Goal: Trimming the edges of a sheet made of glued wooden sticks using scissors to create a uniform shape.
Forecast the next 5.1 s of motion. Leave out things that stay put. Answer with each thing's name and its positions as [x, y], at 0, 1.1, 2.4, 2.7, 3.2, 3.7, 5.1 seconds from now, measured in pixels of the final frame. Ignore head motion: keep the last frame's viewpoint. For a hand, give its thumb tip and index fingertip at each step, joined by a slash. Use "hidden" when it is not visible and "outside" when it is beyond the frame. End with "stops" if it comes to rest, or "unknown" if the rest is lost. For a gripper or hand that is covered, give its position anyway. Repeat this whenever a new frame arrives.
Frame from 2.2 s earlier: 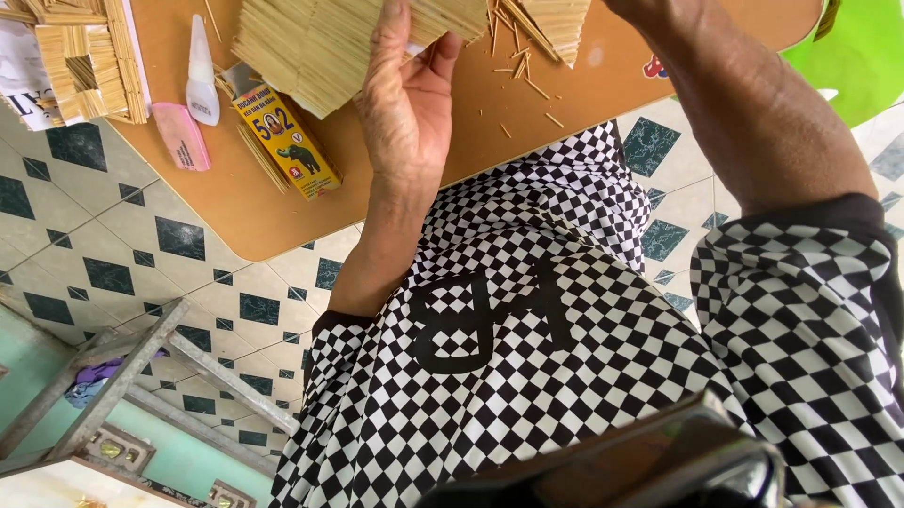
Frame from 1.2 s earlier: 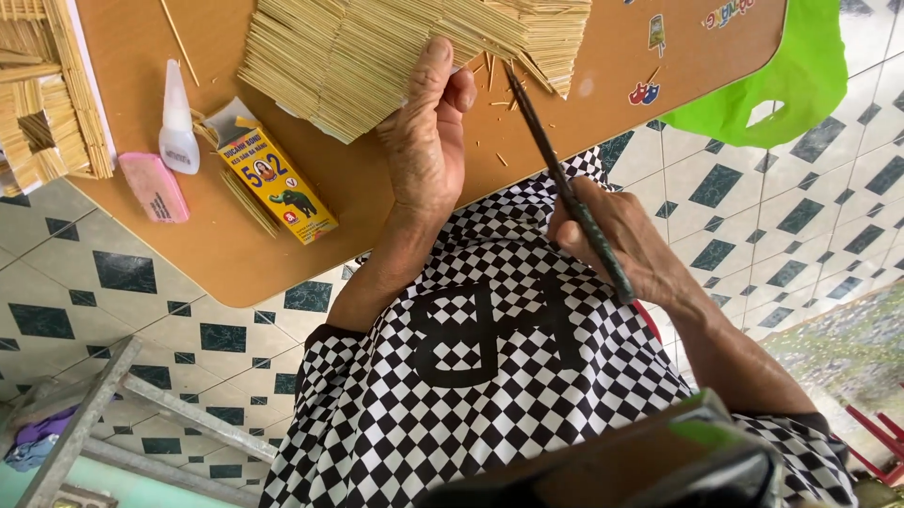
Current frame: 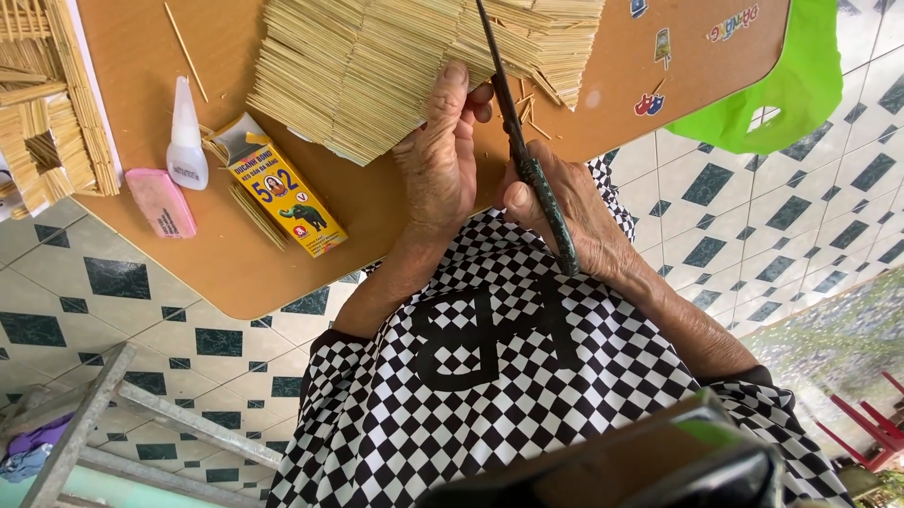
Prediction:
sheet of glued wooden sticks: [367, 62] [364, 66] [361, 72] [359, 75] [355, 84] stops
left hand: [461, 78]/[463, 83] [466, 69]/[482, 81] [462, 65]/[483, 118] [456, 66]/[489, 103] [455, 65]/[489, 100] [447, 71]/[470, 125] [463, 113]/[451, 67]
right hand: [508, 195]/[519, 194] [499, 198]/[514, 198] [497, 188]/[502, 203] [488, 188]/[500, 200] [488, 189]/[498, 201] [507, 202]/[514, 213] [492, 193]/[495, 189]

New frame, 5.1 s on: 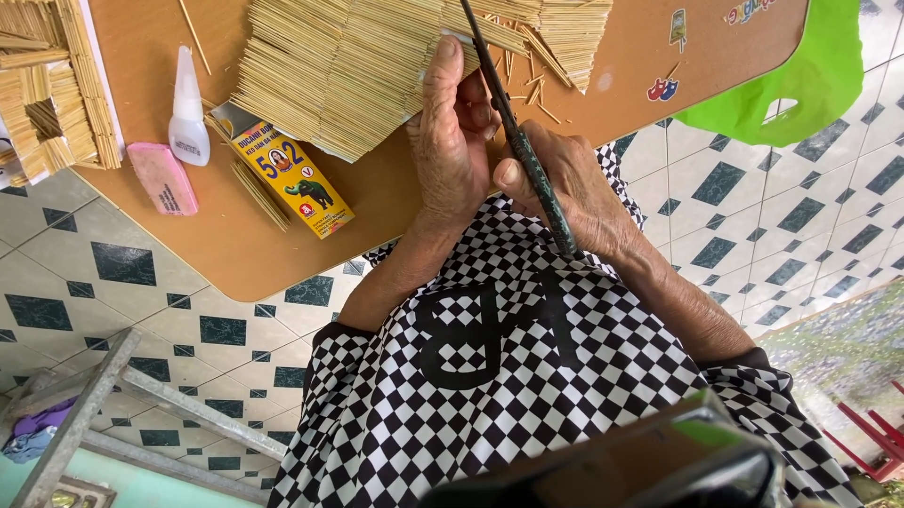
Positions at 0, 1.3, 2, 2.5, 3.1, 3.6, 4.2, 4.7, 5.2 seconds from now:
sheet of glued wooden sticks: [356, 56] [360, 64] [360, 69] [358, 68] [348, 70] stops
left hand: [470, 94]/[459, 45] [484, 103]/[444, 51] [479, 99]/[442, 51] [490, 106]/[446, 51] [479, 78]/[456, 28] [472, 85]/[451, 29] [475, 85]/[464, 38] [475, 95]/[454, 33] [442, 80]/[449, 35]
right hand: [498, 171]/[502, 173] [497, 176]/[496, 171] [490, 164]/[496, 174] [487, 171]/[498, 176] [488, 167]/[505, 184] [484, 181]/[494, 178] [480, 177]/[487, 174] [486, 195]/[497, 180] [469, 188]/[513, 183]

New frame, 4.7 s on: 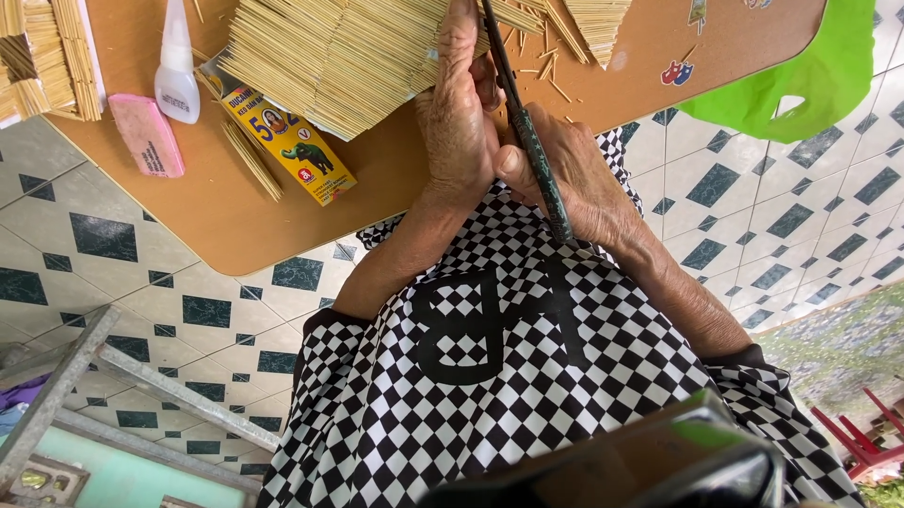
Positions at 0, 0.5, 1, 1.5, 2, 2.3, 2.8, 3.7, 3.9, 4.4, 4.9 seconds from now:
large dark-handled scissors: [516, 107] [514, 114] [514, 112] [510, 111] [515, 110] [516, 109] [509, 113] [519, 106] [523, 106] [522, 104] [530, 126]
left hand: [489, 62]/outside [453, 46]/[462, 0] [483, 65]/[462, 12] [504, 91]/[454, 17] [468, 72]/[459, 21] [496, 80]/[456, 28] [482, 83]/[454, 29] [443, 36]/[453, 12] [451, 30]/[494, 48] [454, 39]/[472, 9] [449, 27]/[467, 2]
right hand: [499, 165]/[506, 156] [477, 162]/[522, 161] [480, 149]/[498, 162] [503, 155]/[497, 168] [519, 154]/[512, 187] [507, 163]/[499, 165] [480, 154]/[504, 176] [537, 150]/[510, 191] [542, 134]/[510, 188] [519, 146]/[511, 183] [516, 181]/[532, 173]

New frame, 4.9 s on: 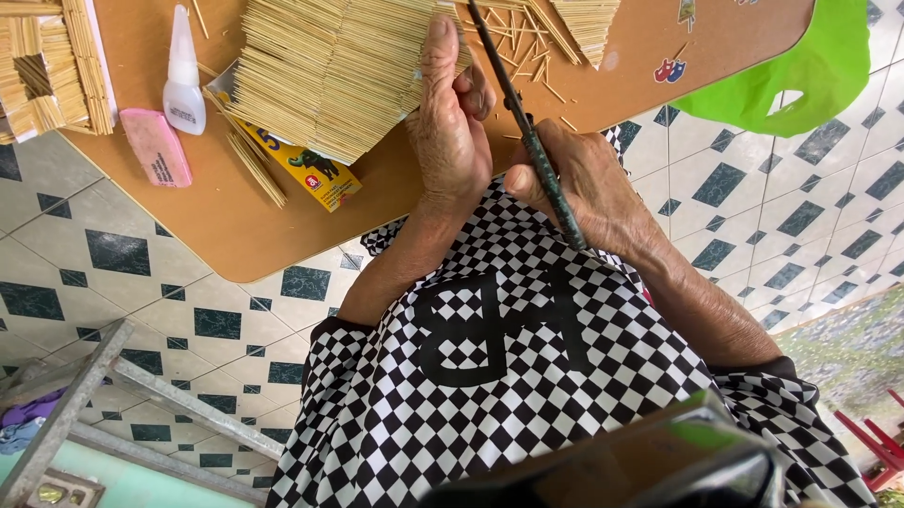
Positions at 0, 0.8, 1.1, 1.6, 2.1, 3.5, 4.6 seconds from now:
large dark-handled scissors: [524, 127] [549, 128] [535, 129] [513, 103] [511, 99] [514, 98] [661, 90]
left hand: [443, 35]/[461, 11] [455, 26]/[469, 84] [447, 33]/[463, 5] [483, 81]/[452, 25] [483, 91]/[453, 32] [446, 39]/[490, 38] [459, 29]/[464, 85]
right hand: [510, 181]/[529, 173] [554, 186]/[539, 188] [533, 182]/[530, 186] [501, 154]/[515, 154] [498, 152]/[505, 149] [511, 133]/[506, 179] [570, 114]/[593, 125]

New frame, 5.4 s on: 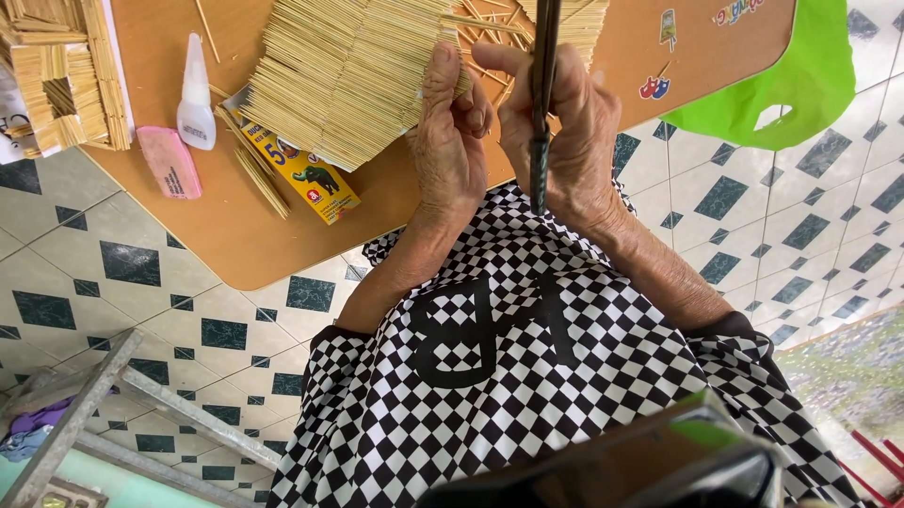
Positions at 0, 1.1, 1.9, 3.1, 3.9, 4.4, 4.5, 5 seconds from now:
sheet of glued wooden sticks: [360, 65] [377, 60] [368, 68] [408, 94] [421, 145] [399, 114] [399, 110] [389, 110]
large dark-handled scissors: [542, 92] [507, 57] [511, 43] [598, 83] [611, 100] [613, 137] [613, 132] [661, 133]
left hand: [443, 62]/[463, 101] [457, 78]/[468, 54] [490, 148]/[491, 135] [444, 197]/[468, 162] [375, 158]/[386, 156] [336, 128]/[380, 95] [393, 218]/[344, 130] [382, 217]/[343, 140]
right hand: [517, 90]/[527, 93] [479, 70]/[512, 53] [482, 60]/[504, 50] [544, 105]/[580, 97] [578, 124]/[606, 107] [587, 200]/[653, 145] [583, 188]/[655, 134] [650, 207]/[670, 148]

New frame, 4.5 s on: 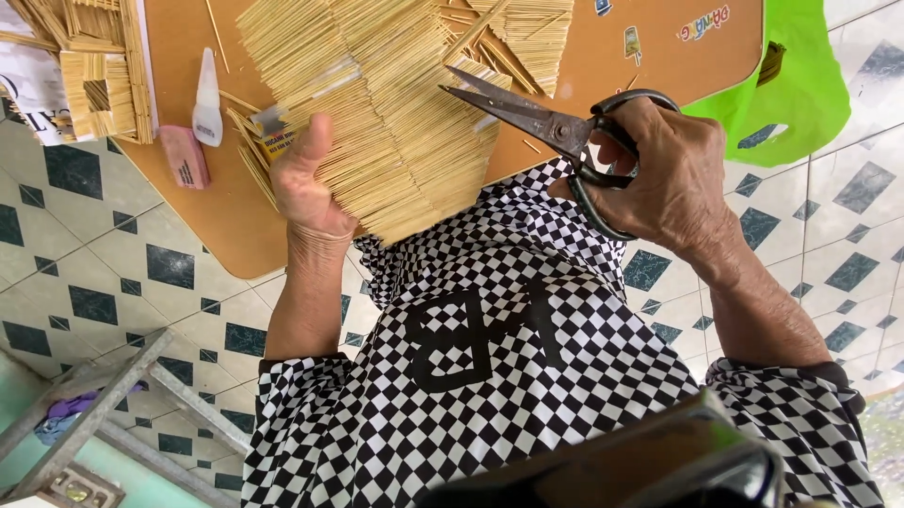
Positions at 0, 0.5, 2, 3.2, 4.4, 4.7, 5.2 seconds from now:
sheet of glued wooden sticks: [374, 113] [365, 113] [424, 135] [436, 152] [418, 102] [411, 80] [406, 82]
large dark-handled scissors: [565, 133] [615, 135] [563, 126] [567, 147] [538, 101] [529, 99] [526, 104]
left hand: [369, 212]/[323, 128] [357, 210]/[323, 137] [409, 214]/[394, 163] [402, 177]/[402, 169] [372, 69]/[330, 12] [364, 58]/[329, 8] [362, 42]/[292, 8]
right hand: [540, 185]/[606, 135] [604, 204]/[630, 152] [566, 186]/[554, 121] [553, 192]/[581, 159] [518, 145]/[565, 138] [510, 140]/[559, 139] [513, 143]/[551, 147]

